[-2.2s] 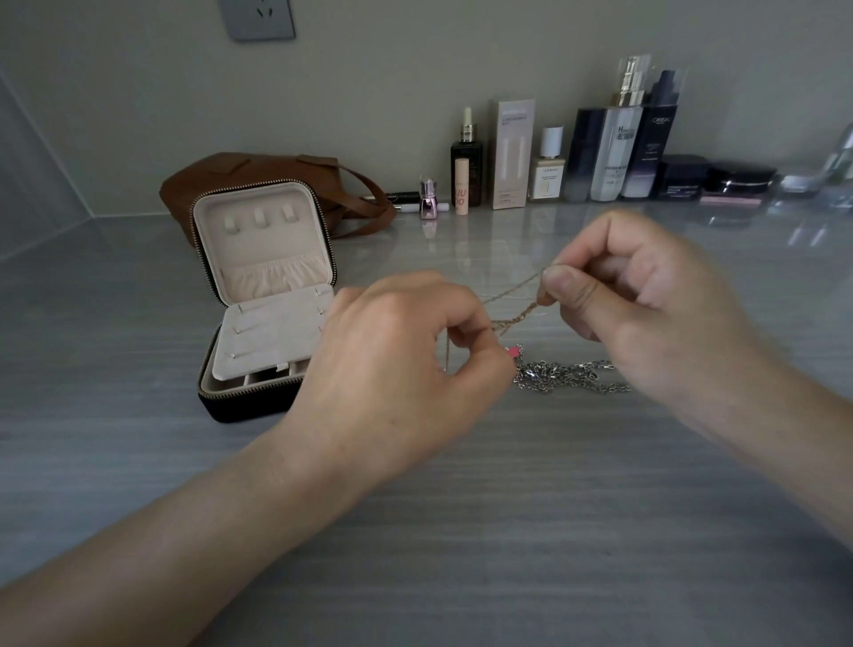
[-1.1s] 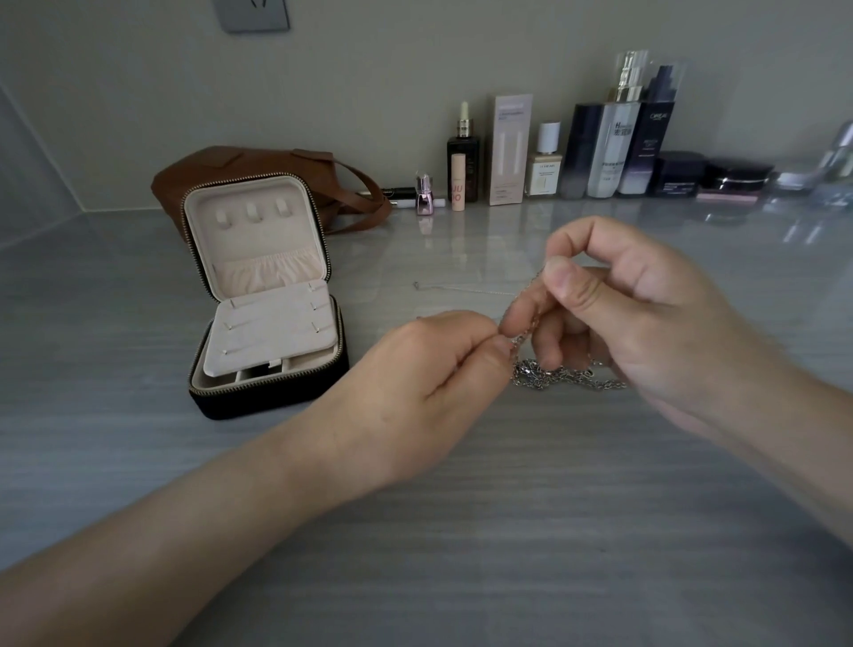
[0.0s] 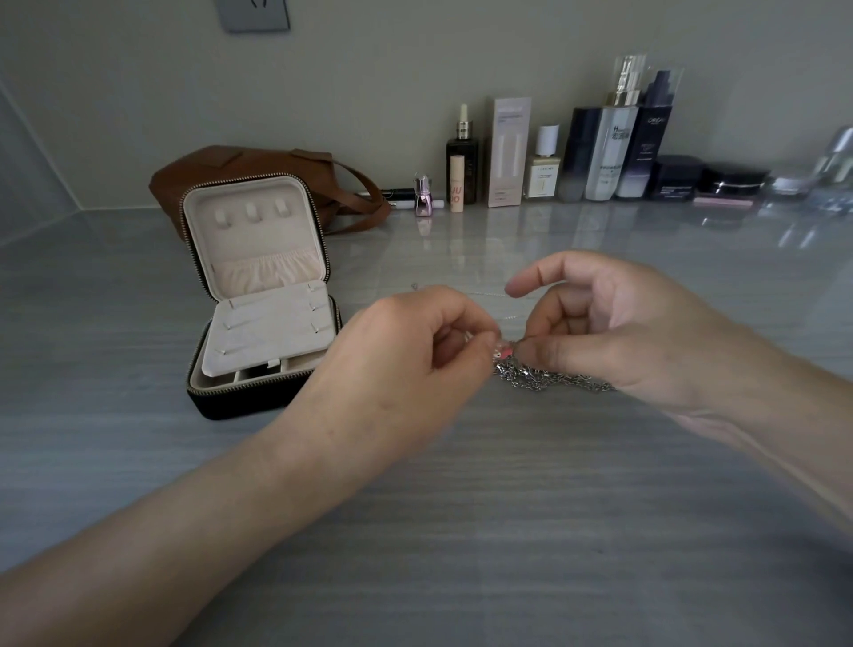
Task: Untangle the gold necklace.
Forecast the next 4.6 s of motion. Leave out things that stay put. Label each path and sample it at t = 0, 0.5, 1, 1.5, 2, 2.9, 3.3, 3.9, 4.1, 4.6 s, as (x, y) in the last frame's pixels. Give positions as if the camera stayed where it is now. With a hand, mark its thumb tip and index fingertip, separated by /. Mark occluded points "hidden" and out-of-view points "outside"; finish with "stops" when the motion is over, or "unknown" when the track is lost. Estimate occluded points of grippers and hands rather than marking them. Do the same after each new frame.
gold necklace with pendant: (507, 343) (449, 343) (477, 366) (506, 326) (514, 305) (513, 303) (501, 306) (529, 317) (419, 449) (512, 293)
left hand: (500, 336)/(504, 348) (458, 286)/(491, 263) (476, 308)/(494, 312) (474, 305)/(517, 285) (462, 296)/(519, 259) (493, 313)/(527, 264) (464, 294)/(521, 259) (502, 321)/(556, 305) (510, 324)/(555, 324) (453, 281)/(521, 272)
right hand: (504, 364)/(495, 293) (509, 361)/(492, 345) (519, 326)/(497, 333) (516, 337)/(497, 312) (498, 334)/(497, 347) (500, 327)/(534, 345) (486, 339)/(484, 368) (497, 314)/(583, 378) (502, 310)/(580, 390) (523, 330)/(516, 360)

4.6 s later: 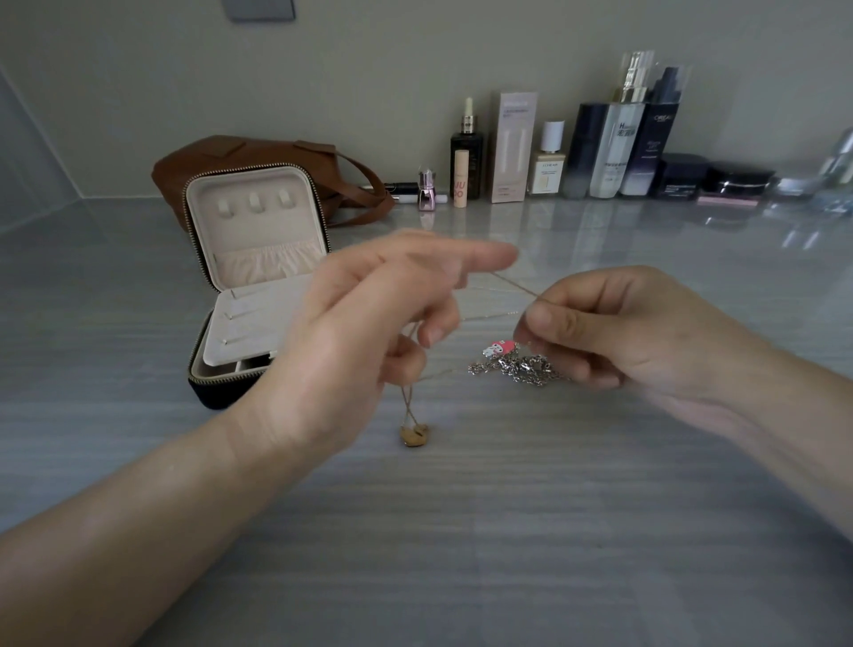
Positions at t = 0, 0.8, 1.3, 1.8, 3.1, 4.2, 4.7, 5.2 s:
gold necklace with pendant: (517, 285) (516, 344) (513, 273) (522, 305) (517, 240) (512, 242) (499, 329) (518, 326)
left hand: (459, 272)/(526, 265) (503, 314)/(513, 331) (473, 258)/(474, 280) (503, 329)/(521, 318) (480, 249)/(499, 274) (459, 242)/(460, 265) (475, 274)/(463, 312) (488, 331)/(507, 317)
right hand: (527, 323)/(519, 354) (522, 322)/(502, 328) (536, 306)/(518, 310) (532, 328)/(504, 346) (580, 240)/(527, 251) (553, 230)/(524, 250) (530, 282)/(500, 310) (519, 292)/(486, 307)

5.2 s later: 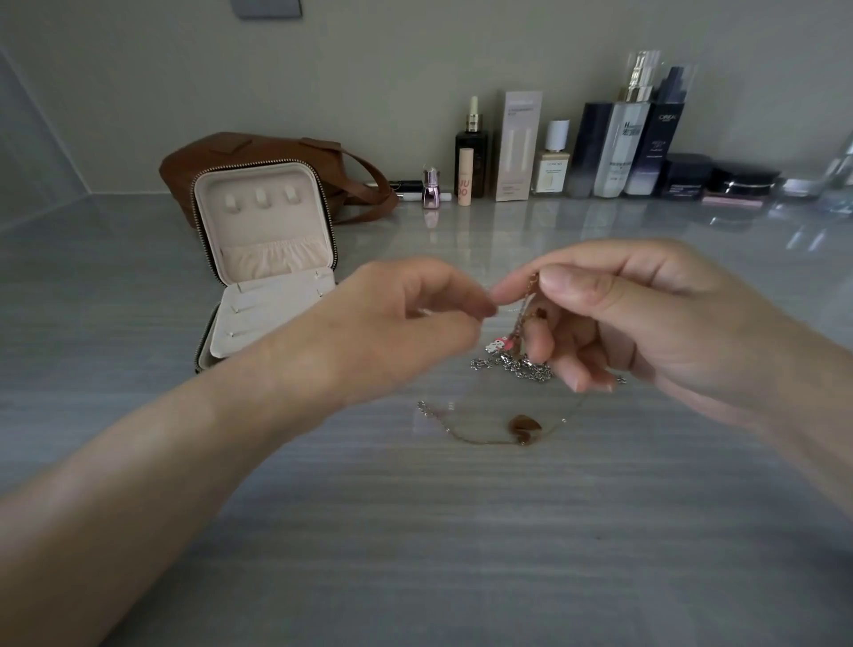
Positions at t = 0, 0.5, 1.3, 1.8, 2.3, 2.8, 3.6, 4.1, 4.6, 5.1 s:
gold necklace with pendant: (520, 320) (506, 356) (502, 326) (509, 310) (509, 313) (506, 304) (495, 312) (506, 322) (489, 302) (505, 301)
left hand: (490, 326)/(510, 312) (519, 320)/(536, 336) (490, 305)/(504, 295) (487, 284)/(484, 284) (491, 281)/(491, 282) (484, 279)/(479, 279) (493, 278)/(493, 281) (491, 285)/(487, 289) (482, 264)/(477, 270) (494, 263)/(489, 268)
right hand: (522, 285)/(489, 300) (550, 268)/(486, 285) (527, 354)/(498, 343) (504, 347)/(507, 320) (510, 365)/(494, 349) (530, 341)/(507, 352) (521, 306)/(508, 337) (522, 373)/(489, 358) (542, 341)/(497, 305) (497, 342)/(512, 304)

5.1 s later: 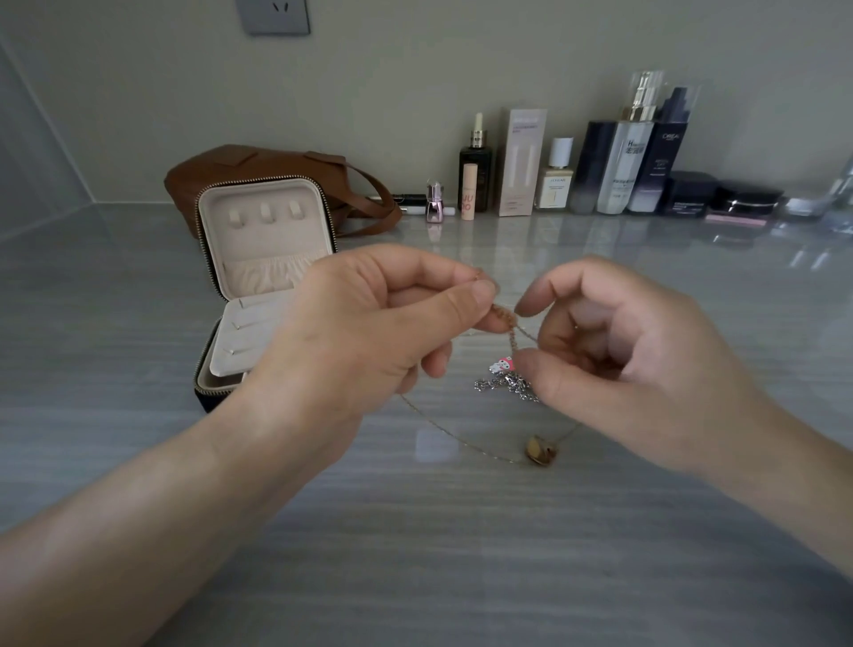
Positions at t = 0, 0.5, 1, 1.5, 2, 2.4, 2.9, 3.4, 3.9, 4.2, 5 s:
gold necklace with pendant: (513, 328) (506, 306) (512, 315) (525, 317) (523, 307) (519, 314) (515, 320) (502, 313) (504, 315) (496, 313) (498, 313)
left hand: (503, 291)/(497, 293) (491, 278)/(495, 272) (497, 274)/(510, 281) (512, 291)/(522, 296) (510, 282)/(511, 289) (503, 283)/(516, 290) (507, 302)/(511, 304) (497, 288)/(501, 295) (500, 288)/(502, 294) (525, 297)/(506, 293) (486, 297)/(487, 304)
right hand: (504, 368)/(520, 330) (538, 333)/(538, 333) (523, 348)/(523, 332) (491, 376)/(537, 330) (508, 391)/(550, 333) (506, 372)/(534, 371) (573, 304)/(494, 356) (609, 277)/(515, 322) (559, 296)/(601, 331) (557, 327)/(545, 359) (578, 333)/(489, 292)

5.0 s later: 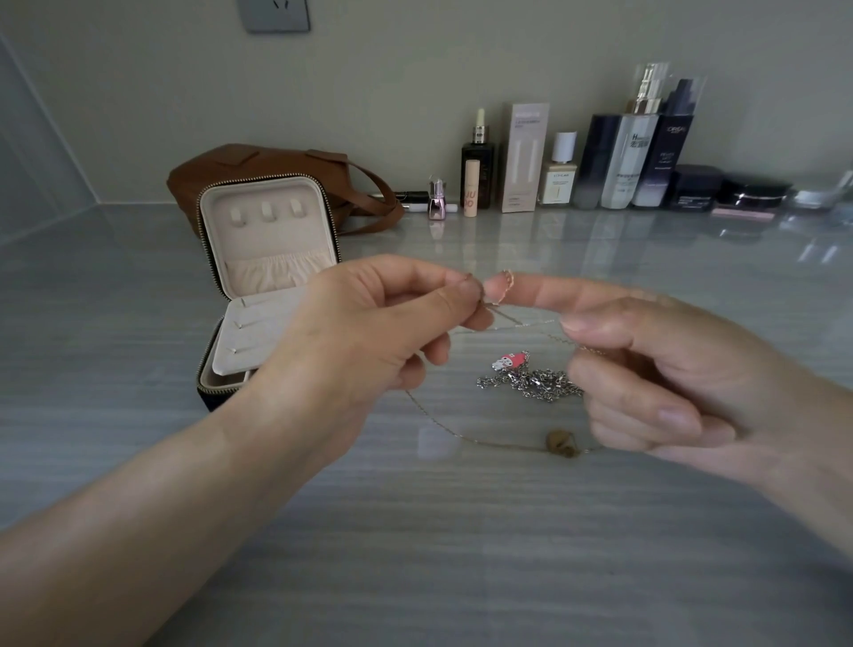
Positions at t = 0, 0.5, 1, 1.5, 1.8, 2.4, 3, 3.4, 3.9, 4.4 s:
gold necklace with pendant: (498, 310) (455, 334) (470, 344) (482, 332) (506, 339) (543, 364) (544, 362) (548, 351) (539, 372) (550, 348)
left hand: (487, 293)/(489, 300) (478, 286)/(483, 296) (483, 290)/(488, 296) (505, 303)/(508, 307) (514, 310)/(527, 316) (545, 327)/(564, 338) (541, 353)/(555, 346) (536, 339)/(546, 333) (550, 344)/(560, 350) (527, 311)/(537, 325)
right hand: (580, 329)/(489, 288) (534, 342)/(542, 350) (505, 352)/(502, 432) (528, 427)/(532, 395) (600, 427)/(535, 384) (587, 421)/(477, 406) (623, 474)/(494, 375) (625, 485)/(489, 367) (607, 472)/(490, 415) (601, 414)/(505, 378)

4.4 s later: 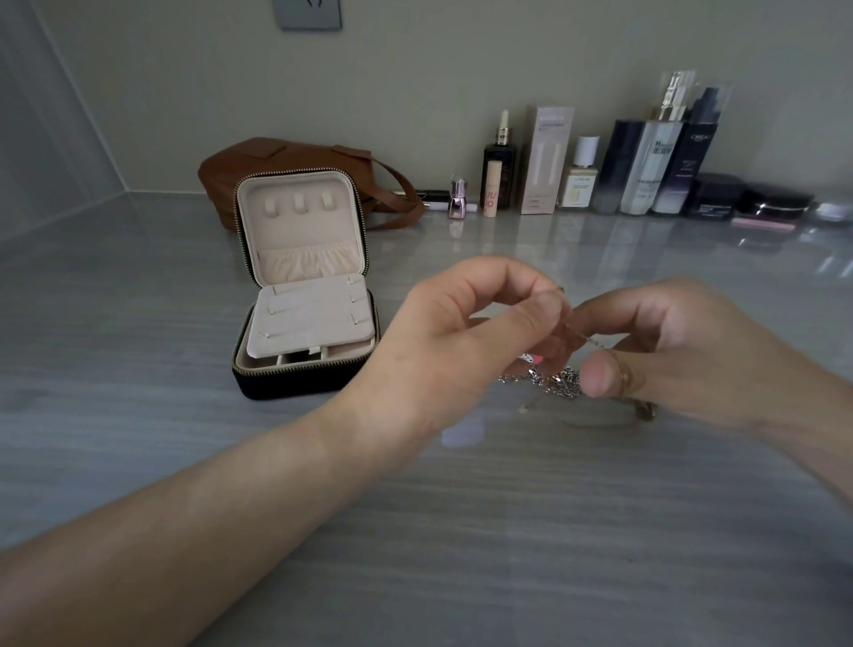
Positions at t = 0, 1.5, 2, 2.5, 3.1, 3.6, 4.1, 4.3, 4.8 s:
gold necklace with pendant: (584, 340) hidden (570, 322) (557, 322) (548, 325) (546, 334) (527, 333) (542, 332) (535, 329)

